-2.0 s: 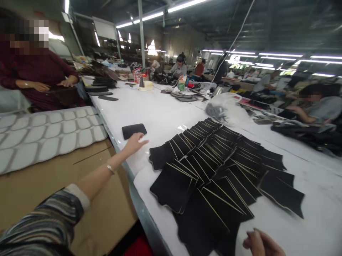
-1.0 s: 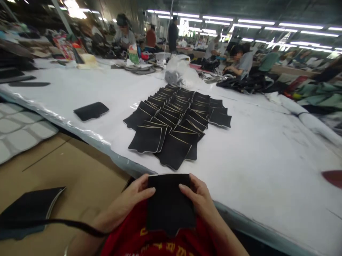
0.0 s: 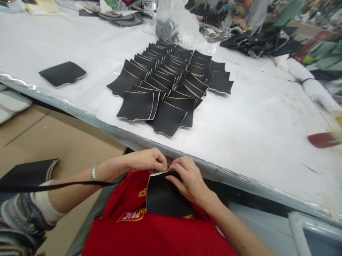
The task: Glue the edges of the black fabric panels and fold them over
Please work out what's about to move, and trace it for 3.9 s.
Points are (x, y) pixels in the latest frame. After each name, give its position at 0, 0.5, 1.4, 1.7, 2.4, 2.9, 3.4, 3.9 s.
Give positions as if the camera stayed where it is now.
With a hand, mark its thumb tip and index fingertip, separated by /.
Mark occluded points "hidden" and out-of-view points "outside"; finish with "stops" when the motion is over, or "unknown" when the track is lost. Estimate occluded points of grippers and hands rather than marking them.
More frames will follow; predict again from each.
black fabric panel: (167, 196) (165, 201) (167, 202) (166, 203) (168, 203) (167, 202) (169, 202) (169, 199)
left hand: (164, 171)/(164, 175) (161, 178)/(161, 181) (161, 177)/(160, 182) (156, 184)/(160, 186) (166, 184)/(164, 187) (171, 184)/(168, 186) (176, 182)/(173, 185) (163, 180)/(159, 184)
right hand: (167, 176)/(168, 172) (165, 182)/(169, 181) (170, 184)/(169, 187) (167, 182)/(168, 184) (169, 181)/(171, 181) (171, 183)/(173, 184) (179, 183)/(183, 184) (181, 180)/(184, 184)

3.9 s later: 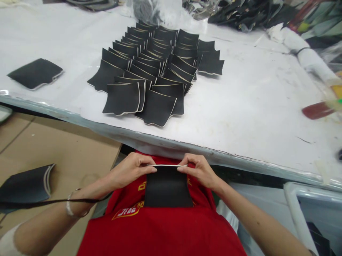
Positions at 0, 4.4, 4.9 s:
black fabric panel: (167, 187) (47, 66) (38, 66)
left hand: (159, 170)/(156, 174) (27, 53)/(7, 55) (113, 81)/(100, 71)

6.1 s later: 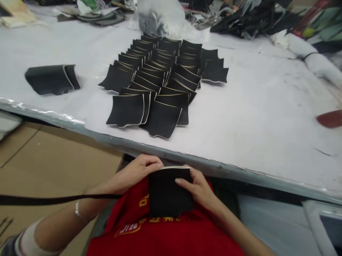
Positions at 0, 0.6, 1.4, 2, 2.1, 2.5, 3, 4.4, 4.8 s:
black fabric panel: (170, 192) (166, 196) (164, 198) (165, 198) (166, 199) (167, 201) (167, 204) (172, 203) (171, 202)
left hand: (163, 165)/(162, 173) (163, 169)/(163, 173) (157, 170)/(157, 174) (151, 181)/(157, 180) (152, 180)/(158, 182) (155, 181)/(159, 185) (154, 182)/(165, 183) (173, 178)/(172, 183) (172, 177)/(171, 183)
right hand: (176, 179)/(178, 178) (169, 176)/(167, 171) (164, 186)/(168, 188) (167, 178)/(168, 182) (168, 178)/(167, 182) (167, 179)/(169, 183) (167, 179)/(171, 183) (180, 180)/(181, 181) (179, 177)/(183, 180)

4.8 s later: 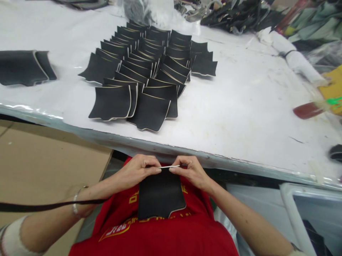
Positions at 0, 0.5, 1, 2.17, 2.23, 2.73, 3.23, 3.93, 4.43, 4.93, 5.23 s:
black fabric panel: (161, 193) (162, 191) (160, 191) (158, 190) (157, 189) outside (11, 66) stops
black fabric panel: (111, 102) (111, 102) (111, 102) (111, 102) (111, 102) (111, 102) (111, 102) (126, 127) (159, 180) (155, 182) (154, 183)
left hand: (163, 169)/(161, 175) (152, 172)/(153, 173) (153, 168)/(152, 173) (149, 169)/(151, 168) (151, 174)/(155, 166) outside (53, 65)/(36, 58) (111, 101)/(106, 102) (161, 160)/(157, 168) (155, 160)/(155, 166) (150, 162)/(151, 166)
right hand: (170, 169)/(174, 172) (167, 170)/(167, 173) (156, 171)/(152, 172) (173, 168)/(174, 174) (173, 167)/(174, 174) (173, 144)/(169, 133) (176, 141)/(174, 135) (180, 141)/(179, 125) (175, 163)/(174, 164) (168, 161)/(167, 162) (164, 163)/(161, 159)

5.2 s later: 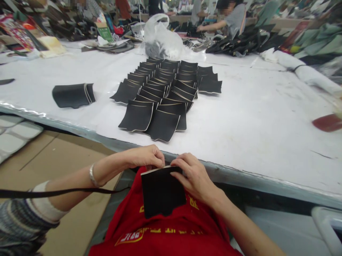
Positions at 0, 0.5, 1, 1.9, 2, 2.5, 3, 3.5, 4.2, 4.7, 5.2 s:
black fabric panel: (163, 191) (159, 196) (159, 198) (161, 198) (162, 199) (161, 131) (155, 125) (157, 127) (153, 127) stops
black fabric panel: (125, 93) (125, 93) (125, 93) (125, 93) (125, 93) (125, 93) (125, 93) (127, 94) (117, 106) (165, 197) (163, 200)
left hand: (161, 168)/(162, 173) (159, 170)/(159, 173) (154, 169)/(153, 173) (153, 197)/(158, 186) (153, 195)/(155, 187) (154, 124)/(155, 121) (138, 99)/(138, 96) (125, 96)/(117, 94) (102, 92)/(100, 90) (159, 169)/(157, 178) (157, 175)/(158, 180)
right hand: (173, 171)/(170, 166) (163, 176)/(164, 170) (162, 188)/(167, 187) (166, 176)/(168, 178) (167, 174)/(168, 178) (178, 128)/(194, 112) (165, 135)/(166, 122) (164, 145)/(159, 130) (167, 132)/(173, 115) (173, 176)/(172, 176) (169, 179)/(166, 173)

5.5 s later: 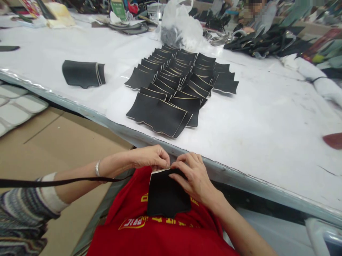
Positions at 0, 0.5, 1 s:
right hand: (171, 173)/(172, 168) (170, 172)/(171, 169) (168, 178)/(172, 180)

